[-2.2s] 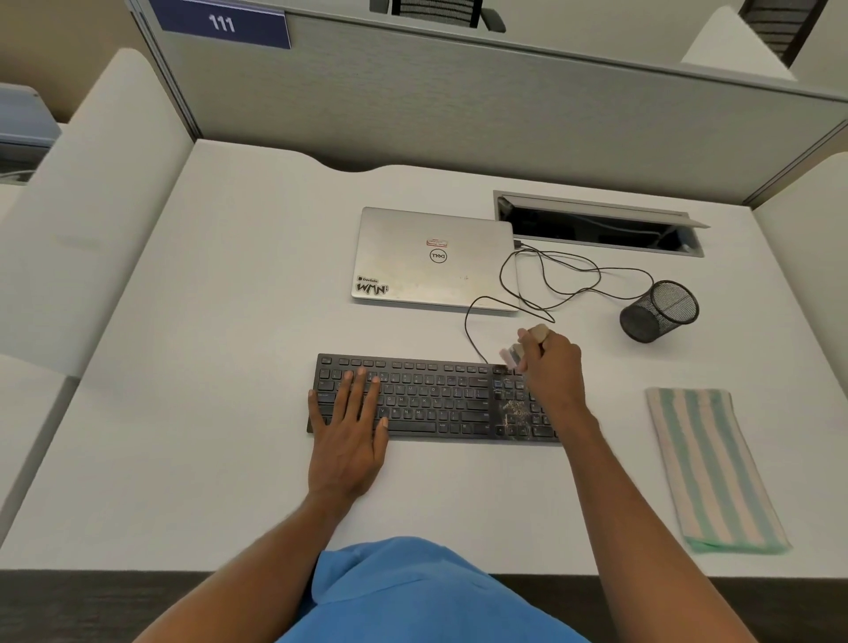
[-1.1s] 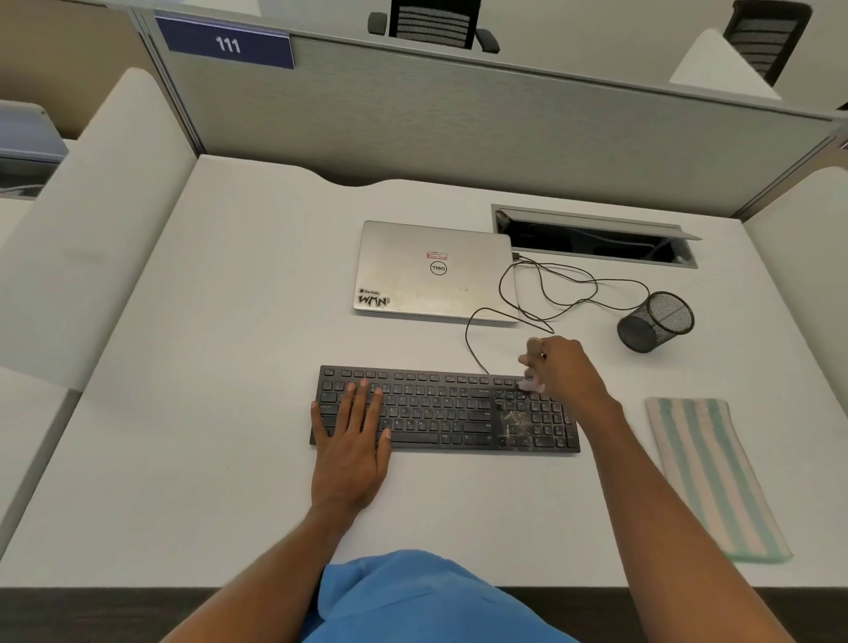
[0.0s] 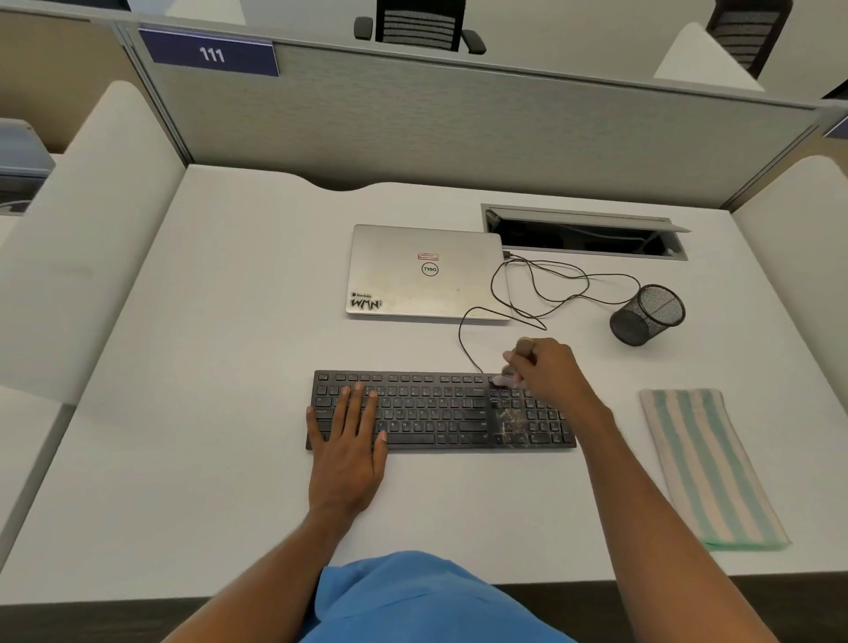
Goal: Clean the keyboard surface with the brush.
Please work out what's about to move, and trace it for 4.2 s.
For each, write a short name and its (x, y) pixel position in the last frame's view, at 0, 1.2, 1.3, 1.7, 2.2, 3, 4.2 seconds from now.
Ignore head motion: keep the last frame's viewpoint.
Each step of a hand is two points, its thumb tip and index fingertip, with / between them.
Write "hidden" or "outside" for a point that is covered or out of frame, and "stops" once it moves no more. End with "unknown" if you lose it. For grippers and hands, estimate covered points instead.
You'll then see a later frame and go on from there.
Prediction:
small wooden-handled brush: (513, 367) (526, 370) (537, 367) (515, 369) (511, 367) (513, 372) (515, 380)
right hand: (508, 358)/(512, 374) (528, 361)/(534, 378) (540, 354)/(544, 373) (518, 357)/(522, 375) (518, 352)/(524, 379) (520, 359)/(527, 388) (521, 360)/(528, 387)

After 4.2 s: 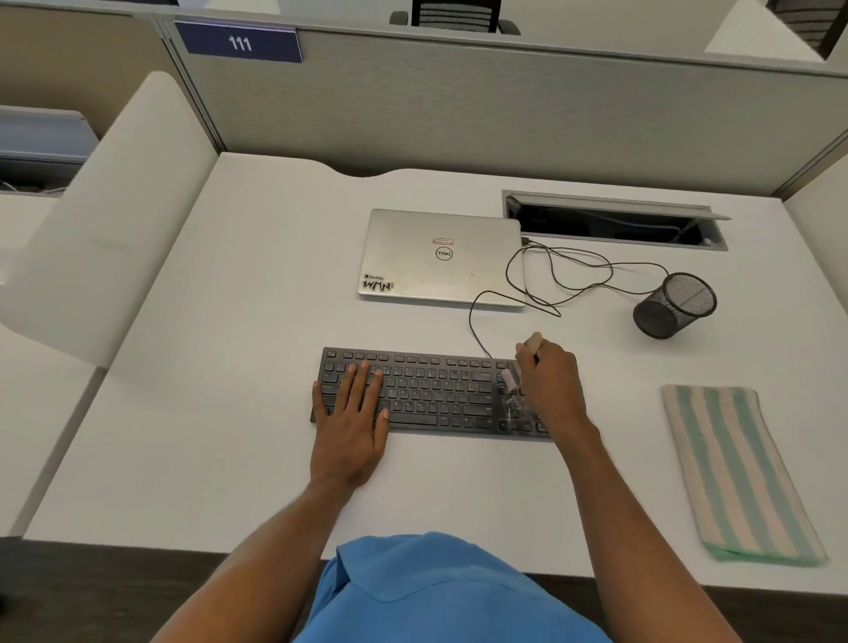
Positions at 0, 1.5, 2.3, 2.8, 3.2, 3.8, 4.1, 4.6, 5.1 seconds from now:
small wooden-handled brush: (519, 363) (549, 359) (538, 372) (522, 363) (516, 369) (505, 363) (522, 365) (510, 367) (502, 366)
right hand: (526, 344)/(532, 371) (559, 342)/(554, 364) (548, 351)/(551, 382) (529, 346)/(535, 373) (524, 347)/(531, 375) (513, 354)/(518, 378) (522, 347)/(532, 370) (511, 357)/(498, 357) (504, 356)/(499, 363)

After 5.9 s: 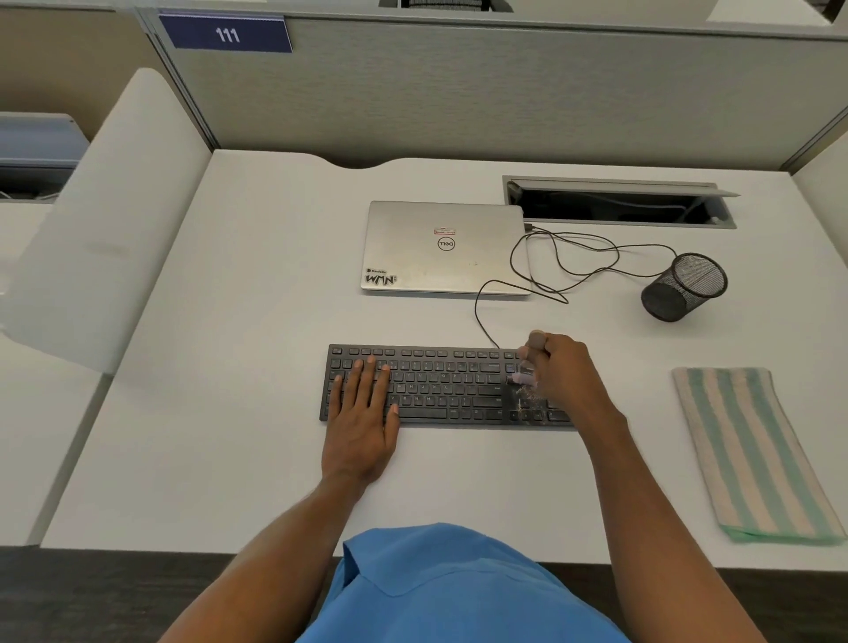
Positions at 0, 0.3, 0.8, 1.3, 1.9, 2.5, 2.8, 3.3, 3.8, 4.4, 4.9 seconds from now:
small wooden-handled brush: (527, 363) (526, 359) (524, 362) (536, 364) (545, 359) (526, 353) (531, 352) (536, 349) (537, 363) (549, 352) (546, 364)
right hand: (532, 351)/(533, 365) (535, 349)/(531, 361) (536, 354)/(532, 367) (537, 355)/(533, 369) (547, 349)/(538, 356) (532, 349)/(519, 357) (536, 343)/(526, 350) (542, 339)/(546, 363) (548, 342)/(549, 365) (561, 330)/(556, 357) (557, 344)/(558, 371)

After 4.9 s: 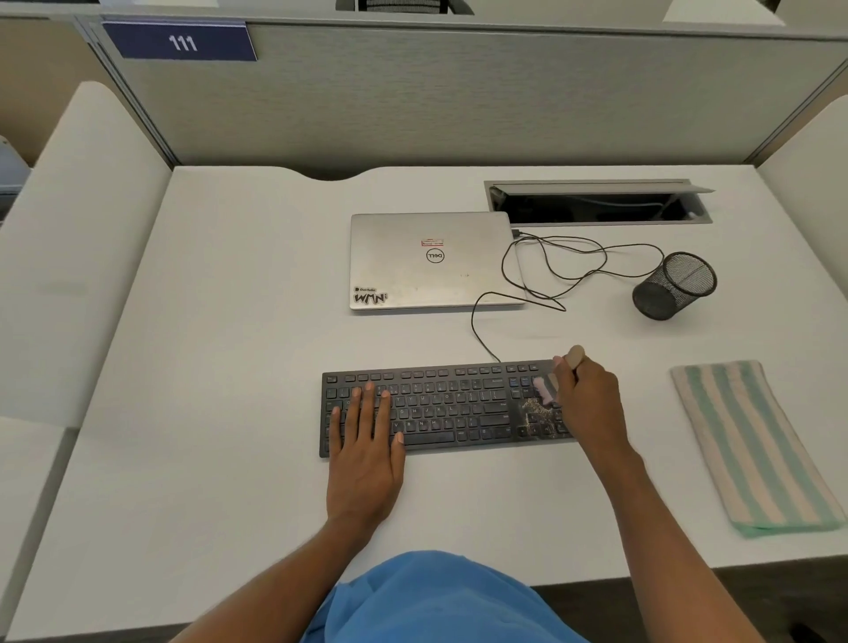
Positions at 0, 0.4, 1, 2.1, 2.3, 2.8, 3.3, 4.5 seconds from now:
small wooden-handled brush: (555, 378) (544, 379) (539, 380) (568, 387) (540, 382) (555, 385) (543, 377) (526, 376)
right hand: (565, 357)/(567, 384) (554, 364)/(552, 392) (547, 356)/(548, 389) (570, 370)/(573, 393) (542, 364)/(545, 389) (555, 370)/(555, 391) (550, 360)/(547, 381) (533, 360)/(538, 380)

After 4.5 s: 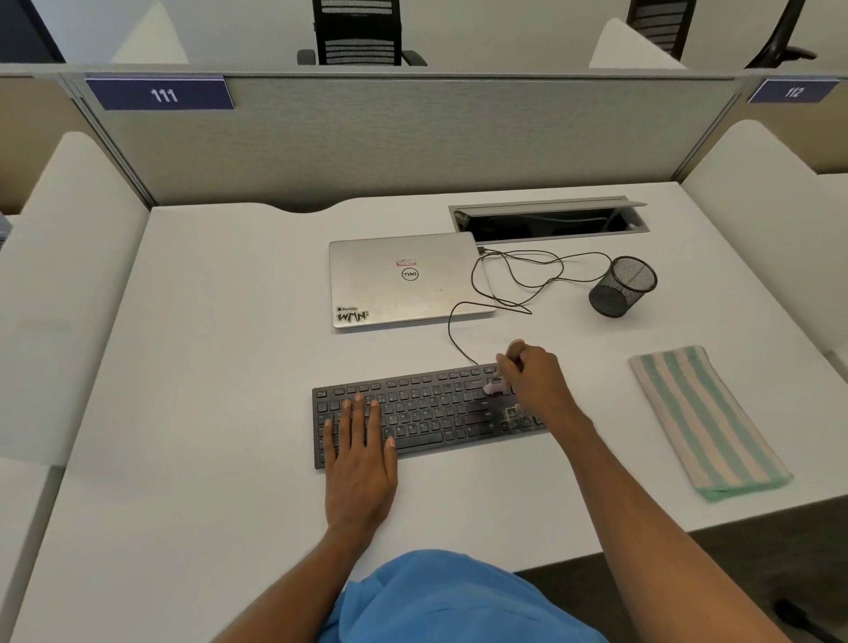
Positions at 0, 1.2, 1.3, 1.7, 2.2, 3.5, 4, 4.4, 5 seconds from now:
small wooden-handled brush: (502, 373) (519, 389) (518, 388) (521, 389) (517, 394) (525, 422) (526, 419) (526, 431) (533, 436)
right hand: (507, 357)/(514, 375) (533, 379)/(522, 396) (529, 386)/(515, 395) (532, 382)/(515, 393) (530, 386)/(517, 403) (535, 412)/(523, 429) (535, 415)/(525, 430) (531, 423)/(522, 442) (541, 431)/(531, 435)

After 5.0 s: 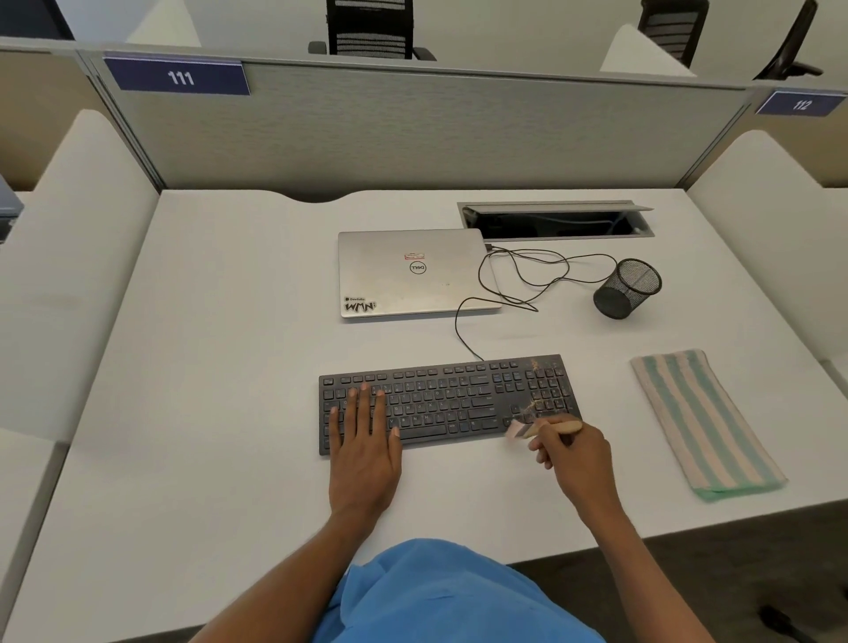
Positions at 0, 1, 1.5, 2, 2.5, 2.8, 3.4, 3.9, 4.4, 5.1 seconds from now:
small wooden-handled brush: (537, 430) (540, 401) (539, 399) (531, 409) (531, 406) (531, 417) (521, 408) (540, 390) (532, 389) (531, 383)
right hand: (544, 424)/(535, 428) (543, 386)/(538, 407) (547, 384)/(539, 404) (538, 393)/(531, 410) (538, 395)/(529, 410) (540, 405)/(534, 423) (531, 404)/(518, 412) (544, 379)/(544, 389) (543, 384)/(536, 393) (539, 372)/(539, 384)

